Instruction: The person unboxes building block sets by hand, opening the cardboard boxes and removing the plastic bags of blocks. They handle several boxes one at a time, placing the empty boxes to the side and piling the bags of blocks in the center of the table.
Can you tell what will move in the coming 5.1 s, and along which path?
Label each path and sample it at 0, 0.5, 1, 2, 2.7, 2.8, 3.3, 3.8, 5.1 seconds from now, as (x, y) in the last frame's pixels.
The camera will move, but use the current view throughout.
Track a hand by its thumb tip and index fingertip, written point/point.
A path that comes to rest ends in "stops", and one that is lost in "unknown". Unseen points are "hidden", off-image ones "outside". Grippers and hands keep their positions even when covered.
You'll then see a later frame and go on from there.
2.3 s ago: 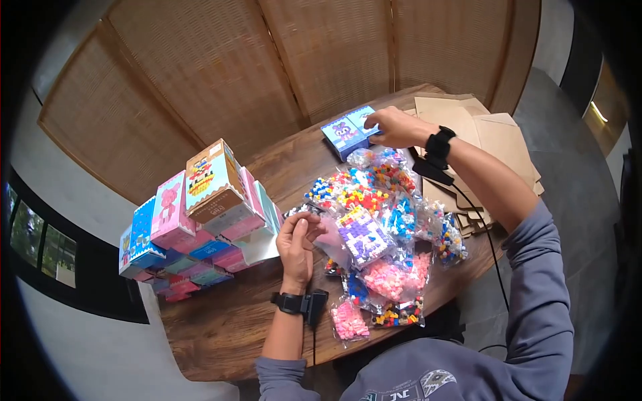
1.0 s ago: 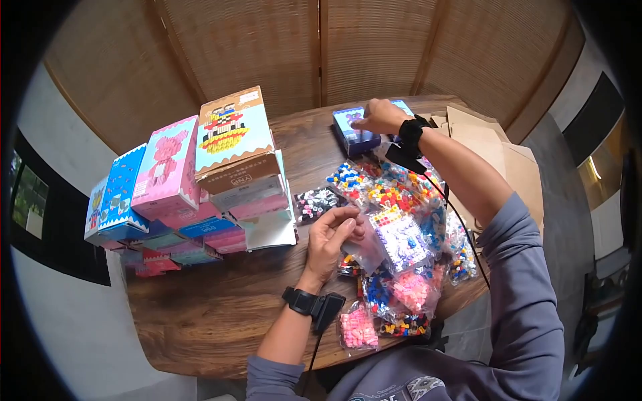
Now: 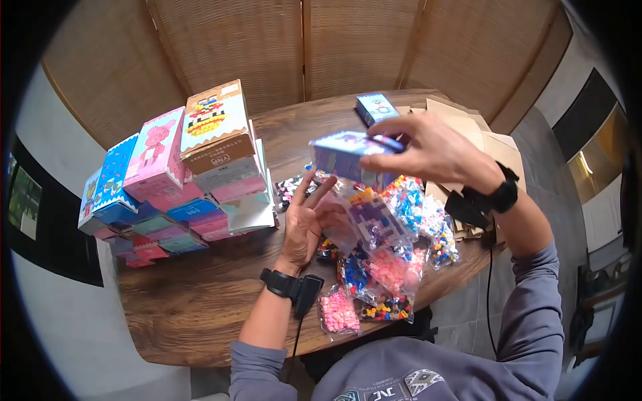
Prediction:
purple-blue box with bunny character: (355, 157) (333, 200) (327, 196) (328, 198) (320, 204) (318, 204) (313, 199) (311, 211) (381, 243)
bag of red, blue and yellow blocks: hidden hidden hidden hidden hidden hidden (414, 173) (414, 198) (414, 198)
left hand: (308, 210)/(314, 172) (301, 207)/(317, 176) (288, 204)/(313, 184) (275, 199)/(314, 186) (281, 200)/(321, 186) (278, 200)/(317, 187) (266, 201)/(306, 183) (271, 204)/(307, 176) (400, 324)/(318, 206)
right hand: (370, 166)/(380, 138) (366, 230)/(356, 178) (380, 205)/(362, 172) (398, 181)/(396, 169) (371, 212)/(371, 202) (371, 207)/(375, 201) (470, 170)/(473, 157) (426, 224)/(429, 213) (424, 270)/(436, 218)

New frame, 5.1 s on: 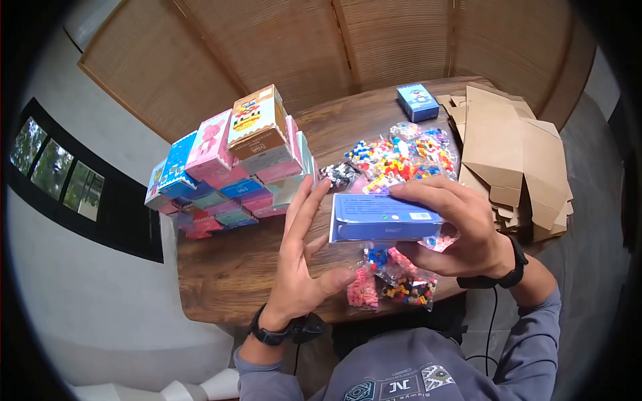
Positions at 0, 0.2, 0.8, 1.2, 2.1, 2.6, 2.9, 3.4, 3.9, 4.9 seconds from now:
purple-blue box with bunny character: (384, 219) (371, 235) (372, 240) (371, 243) (340, 244) (127, 182) (147, 175) (160, 170) stops
small blue box with white trim: (417, 102) (417, 102) (417, 102) (417, 102) (417, 102) (417, 102) (417, 102) (417, 102) (417, 102) (415, 85)
left hand: (357, 279)/(321, 181) (356, 259)/(339, 179) (347, 232)/(355, 219) (356, 246)/(358, 229) (320, 276)/(288, 204) (108, 196)/(120, 190) (127, 180)/(139, 183) (136, 178)/(150, 187) (234, 215)/(266, 219) (348, 148)/(359, 145)
right hand: (408, 243)/(398, 188) (401, 256)/(389, 197) (404, 257)/(394, 190) (403, 261)/(391, 204) (386, 304)/(367, 311) (421, 260)/(399, 251) (436, 247)/(416, 235) (442, 225)/(426, 213) (449, 121)/(445, 111) (422, 90)/(436, 79)

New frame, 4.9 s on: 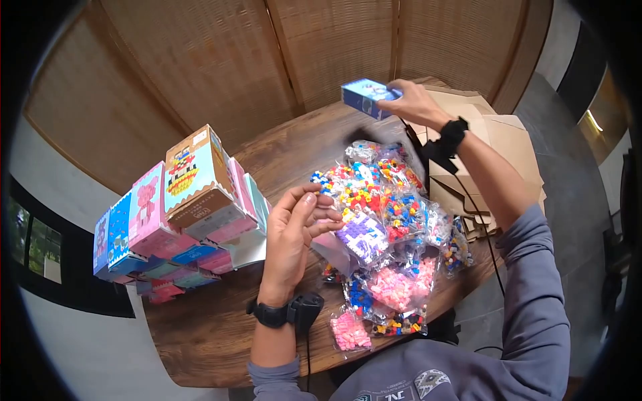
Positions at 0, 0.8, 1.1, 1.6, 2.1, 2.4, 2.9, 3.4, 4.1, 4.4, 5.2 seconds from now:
small blue box with white trim: (369, 98) (344, 221) (350, 224) (363, 230) (344, 220) (344, 220) (332, 212) (334, 217) (339, 215) (337, 216) (358, 207)
bag of purple, pink and white blocks: hidden hidden hidden hidden hidden hidden (437, 244) (506, 194) (429, 245) stops
left hand: (309, 196)/(319, 186) (293, 199)/(329, 187) (302, 198)/(334, 193) (295, 197)/(341, 190) (298, 196)/(335, 188) (298, 199)/(330, 186) (271, 195)/(319, 181) (251, 200)/(318, 178) (260, 197)/(320, 188) (245, 204)/(312, 183) (267, 199)/(340, 183)
right hand: (380, 104)/(392, 89) (406, 239)/(395, 195) (411, 238)/(398, 198) (427, 210)/(431, 176) (407, 236)/(413, 225) (407, 245)/(407, 229) (443, 221)/(440, 212) (529, 209)/(536, 199) (443, 238)/(448, 214) (464, 263)/(450, 165) (392, 233)/(381, 219)

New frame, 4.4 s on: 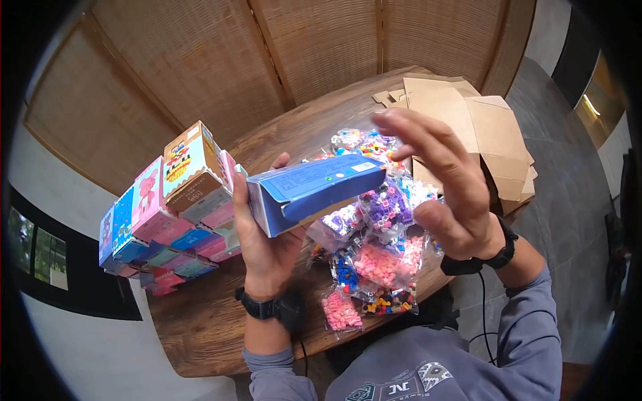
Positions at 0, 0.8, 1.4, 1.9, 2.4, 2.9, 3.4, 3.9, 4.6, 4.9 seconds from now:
small blue box with white trim: (313, 191) (324, 177) (328, 168) (261, 221) (66, 246) (93, 263) (99, 254) stops
left hand: (229, 182)/(289, 163) (246, 175)/(312, 160) (265, 173)/(322, 162) (200, 244)/(242, 198) (55, 238)/(70, 227) (80, 264)/(87, 266) (72, 263)/(72, 259) (165, 380)/(162, 364) (285, 376)/(291, 370) (314, 393)/(316, 388)
right hand: (413, 213)/(389, 125) (353, 195)/(330, 176) (353, 183)/(340, 161) (337, 228)/(314, 241) (394, 242)/(382, 258) (497, 216)/(490, 210) (495, 234)/(489, 225) (476, 216)/(472, 208) (402, 329)/(394, 328) (373, 335)/(366, 332)

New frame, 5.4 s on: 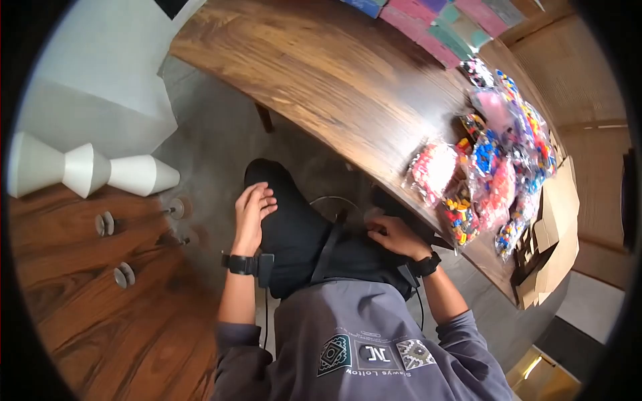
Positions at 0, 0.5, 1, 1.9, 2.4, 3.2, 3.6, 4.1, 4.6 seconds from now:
bag of purple, pink and white blocks: hidden (317, 141) (317, 141) (284, 159) (275, 181) (542, 220) (532, 219) (526, 226) (524, 234)
small bag of pink blocks: (432, 170) (432, 170) (432, 170) (432, 170) (432, 170) (439, 164) (436, 157) (432, 151) (432, 151)
left hand: (259, 187)/(266, 186) (263, 152)/(272, 151) (259, 149)/(266, 146) (237, 156)/(246, 154) (172, 171)/(181, 157) (460, 244)/(495, 160) (455, 228)/(497, 136) (433, 60)/(417, 64) (423, 71)/(417, 72)
right hand: (371, 235)/(367, 223) (330, 166)/(327, 164) (317, 156)/(317, 163) (277, 165)/(285, 171) (268, 192)/(284, 184) (531, 228)/(557, 215) (518, 232)/(545, 209) (522, 234)/(540, 217) (524, 237)/(541, 225)

